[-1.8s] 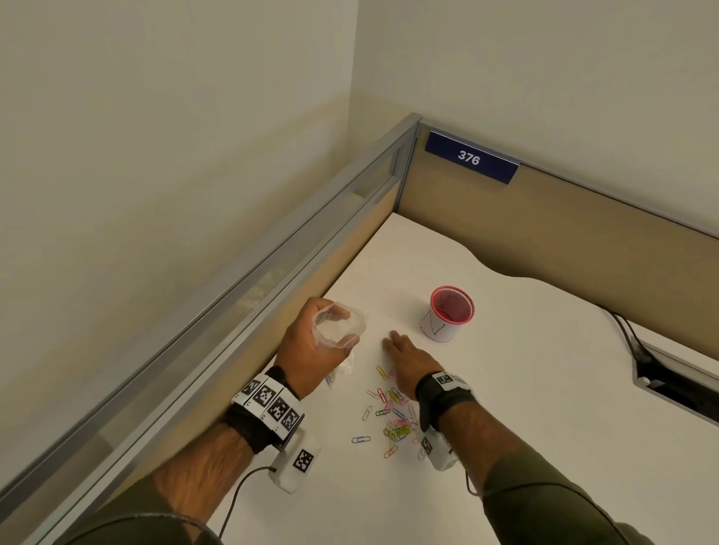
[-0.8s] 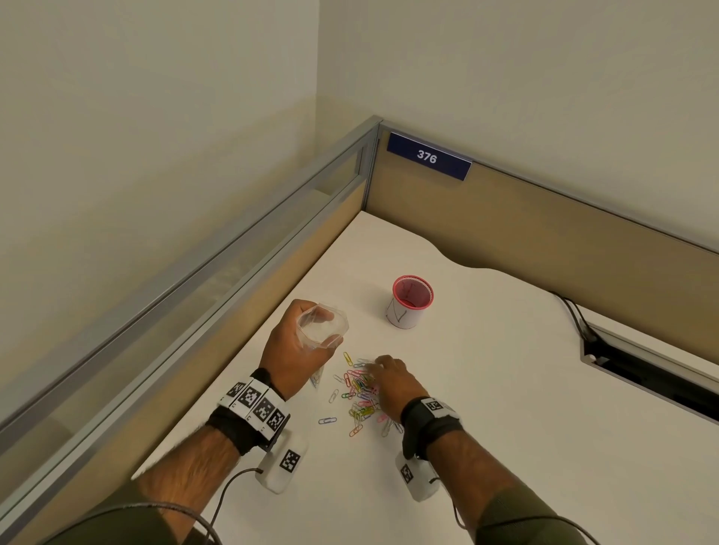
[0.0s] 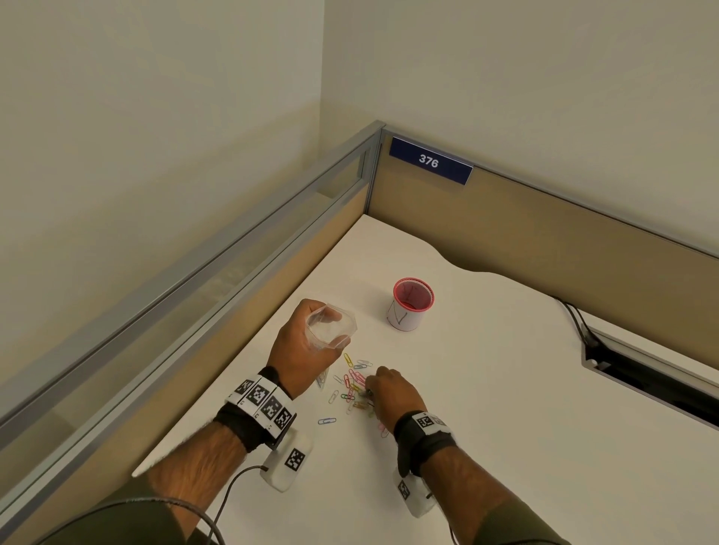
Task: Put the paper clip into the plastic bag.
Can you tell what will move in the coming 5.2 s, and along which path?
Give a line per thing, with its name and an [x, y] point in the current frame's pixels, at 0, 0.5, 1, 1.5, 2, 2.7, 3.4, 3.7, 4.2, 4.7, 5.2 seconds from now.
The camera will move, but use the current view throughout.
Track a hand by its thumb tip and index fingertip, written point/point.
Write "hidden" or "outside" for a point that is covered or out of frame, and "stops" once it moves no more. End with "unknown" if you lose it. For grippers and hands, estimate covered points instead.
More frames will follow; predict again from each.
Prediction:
small clear plastic bag: [329, 333] [335, 337] [358, 334] [355, 333] [351, 329] [327, 324] [338, 324] [338, 323] [345, 324] [357, 332] [346, 332]
small bunch of mostly green paper clips: [367, 389] [399, 369] [401, 313] [367, 324] hidden hidden hidden hidden hidden hidden hidden
small bunch of mostly pink paper clips: hidden hidden hidden hidden hidden hidden hidden [366, 396] [399, 380] [386, 316] hidden
left hand: [346, 342]/[331, 317] [350, 345]/[336, 322] [373, 344]/[360, 321] [375, 344]/[367, 318] [366, 338]/[356, 317] [343, 333]/[332, 310] [353, 331]/[341, 310] [354, 329]/[341, 308] [359, 332]/[348, 311] [370, 342]/[360, 318] [361, 342]/[350, 320]
right hand: [366, 394]/[369, 385] [401, 373]/[396, 370] [406, 317]/[402, 307] [366, 324]/[357, 317] [415, 341]/[410, 335] [391, 382]/[389, 372] [369, 419]/[370, 389] [365, 403]/[364, 391] [400, 380]/[396, 381] [386, 317]/[382, 312] [399, 330]/[393, 324]

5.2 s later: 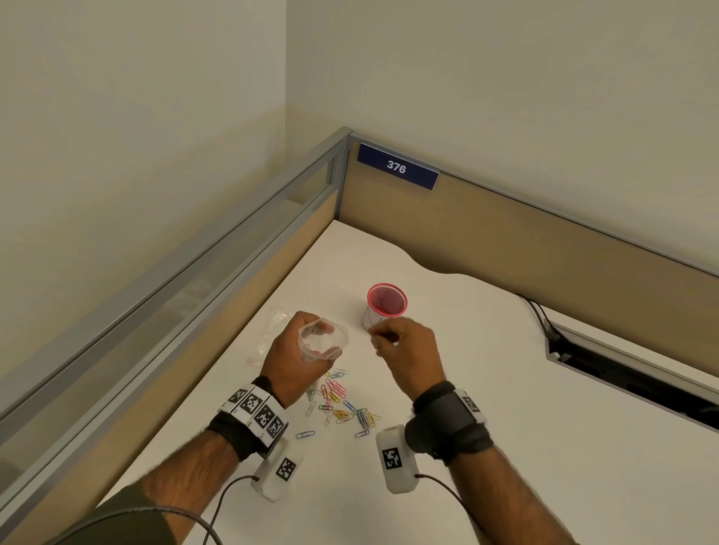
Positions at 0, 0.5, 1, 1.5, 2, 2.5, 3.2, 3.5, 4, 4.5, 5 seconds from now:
small clear plastic bag: [321, 344] [311, 339] [313, 338] [313, 336] [313, 339] [326, 342] [304, 330] [300, 328] [280, 328] [285, 334] [297, 340]
bunch of colorful paper clips: [338, 402] [338, 402] [338, 402] [338, 402] [338, 402] [338, 402] [338, 402] [338, 402] [302, 392] [319, 403] [334, 413]
small bunch of mostly yellow paper clips: hidden hidden [345, 409] [331, 409] [362, 403] [356, 326] hidden hidden hidden hidden hidden
left hand: [337, 353]/[325, 331] [327, 346]/[314, 324] [330, 345]/[315, 322] [330, 342]/[316, 320] [327, 344]/[313, 323] [344, 348]/[331, 325] [320, 336]/[306, 314] [318, 334]/[303, 311] [299, 333]/[283, 311] [301, 338]/[286, 316] [314, 345]/[300, 324]
right hand: [375, 338]/[369, 332] [361, 414]/[362, 414] [345, 409]/[344, 401] [330, 419]/[335, 405] [365, 402]/[363, 404] [356, 330]/[354, 327] [313, 412]/[307, 407] [309, 428]/[305, 430] [330, 377]/[318, 361] [303, 409]/[295, 398] [363, 393]/[352, 381]

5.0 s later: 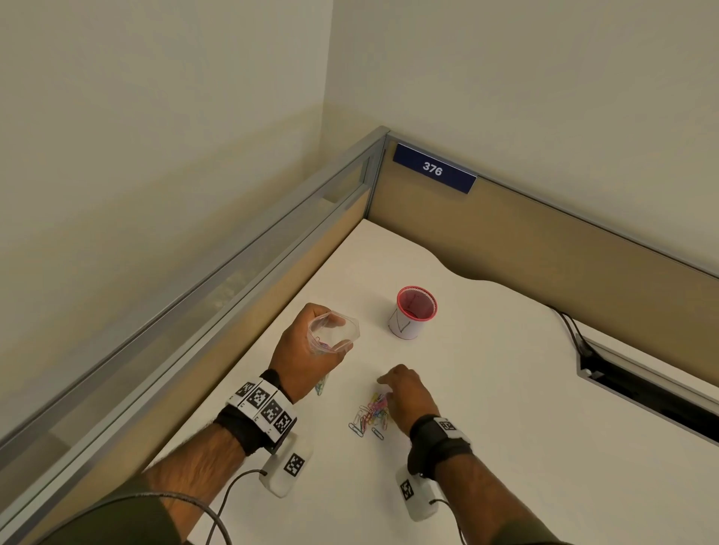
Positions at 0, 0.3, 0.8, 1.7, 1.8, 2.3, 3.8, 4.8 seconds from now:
small clear plastic bag: [331, 338] [340, 338] [348, 341] [359, 337] [363, 338] [362, 337] [352, 333] [357, 334]
small bunch of mixed paper clips: hidden hidden [365, 419] [417, 343] [409, 317] hidden hidden hidden
left hand: [348, 344]/[335, 323] [355, 344]/[343, 321] [365, 346]/[353, 325] [376, 342]/[366, 321] [379, 344]/[369, 323] [381, 343]/[371, 320] [370, 338]/[358, 317] [374, 338]/[364, 317]
right hand: [389, 395]/[378, 382] [379, 415]/[368, 400] [370, 420]/[369, 411] [418, 347]/[417, 343] [407, 322]/[406, 316] [396, 310]/[386, 302] [380, 427]/[392, 408] [374, 425]/[378, 404]

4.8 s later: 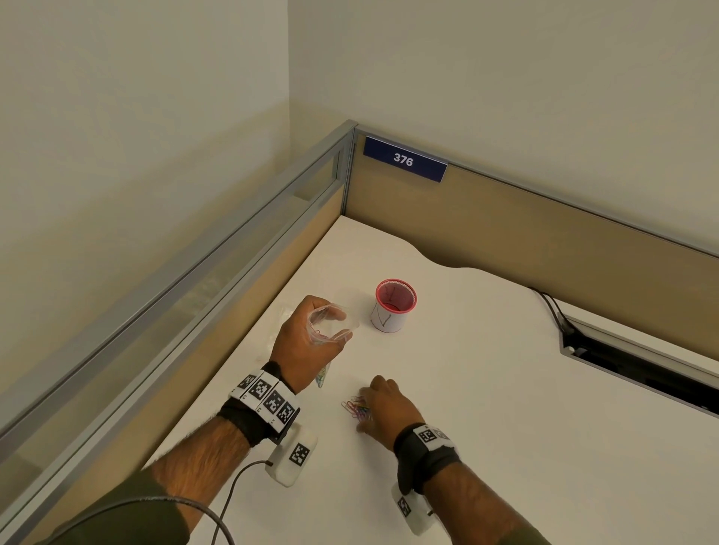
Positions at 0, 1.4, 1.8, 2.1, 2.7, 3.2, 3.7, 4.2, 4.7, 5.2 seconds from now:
bunch of colorful paper clips: [358, 409] [346, 314] hidden hidden hidden hidden hidden hidden hidden hidden
small bunch of red and blue paper clips: hidden [361, 409] [361, 409] [361, 409] [361, 409] [370, 401] [372, 400] [375, 399] [383, 327] hidden
right hand: [360, 421]/[363, 399] [341, 312]/[341, 307] [374, 347]/[371, 344] [338, 415]/[336, 401] [386, 431]/[391, 405] [376, 403]/[377, 385] [375, 415]/[366, 410] [378, 401]/[376, 401] [375, 343]/[375, 336] [352, 312]/[344, 305]

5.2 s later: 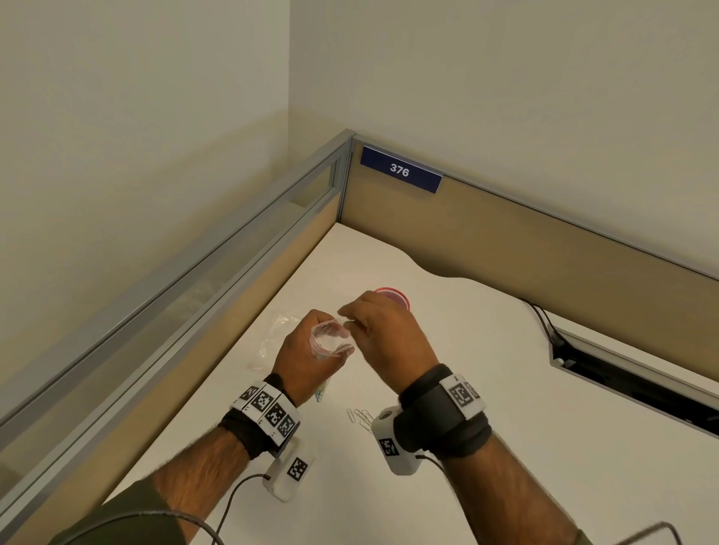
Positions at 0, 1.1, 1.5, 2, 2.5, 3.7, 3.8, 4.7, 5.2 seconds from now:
small clear plastic bag: [331, 344] [315, 336] [318, 337] [322, 338] [331, 342] [324, 336] [322, 334] [320, 335] [331, 337]
white paper clip: hidden [352, 410] [349, 409] [367, 363] [339, 331] hidden hidden hidden hidden
pale paper clip: hidden hidden hidden [362, 415] [362, 415] [349, 415] [348, 410] [352, 408] [354, 316]
left hand: [351, 348]/[339, 327] [333, 339]/[320, 319] [334, 340]/[322, 321] [338, 341]/[326, 323] [353, 346]/[342, 325] [342, 339]/[331, 321] [340, 338]/[327, 319] [338, 337]/[326, 320] [350, 340]/[338, 322]
right hand: [346, 320]/[338, 313] [349, 412]/[362, 409] [360, 405]/[360, 407] [372, 366]/[374, 370] [341, 326]/[337, 322] [349, 416]/[347, 405] [347, 412]/[349, 405] [353, 407]/[356, 408] [354, 317]/[352, 317]

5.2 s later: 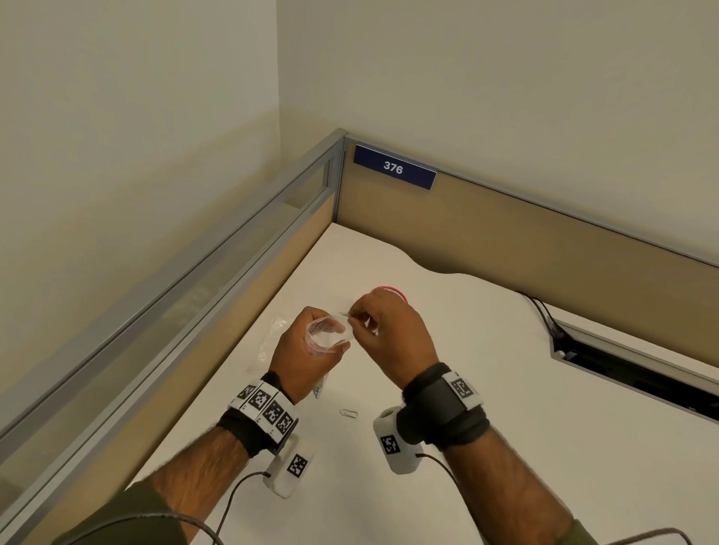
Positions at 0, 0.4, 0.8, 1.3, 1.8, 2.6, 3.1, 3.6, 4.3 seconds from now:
small clear plastic bag: [328, 339] [325, 341] [317, 337] stops
left hand: [348, 342]/[335, 323] [343, 343]/[332, 325] [334, 338]/[321, 321] stops
right hand: [350, 318]/[348, 318] [370, 343]/[369, 344] [355, 413]/[354, 409] [350, 420]/[356, 405] [353, 413]/[357, 401] [355, 407]/[356, 404] [356, 414]/[353, 407] [359, 410]/[352, 408] [358, 418]/[358, 407]

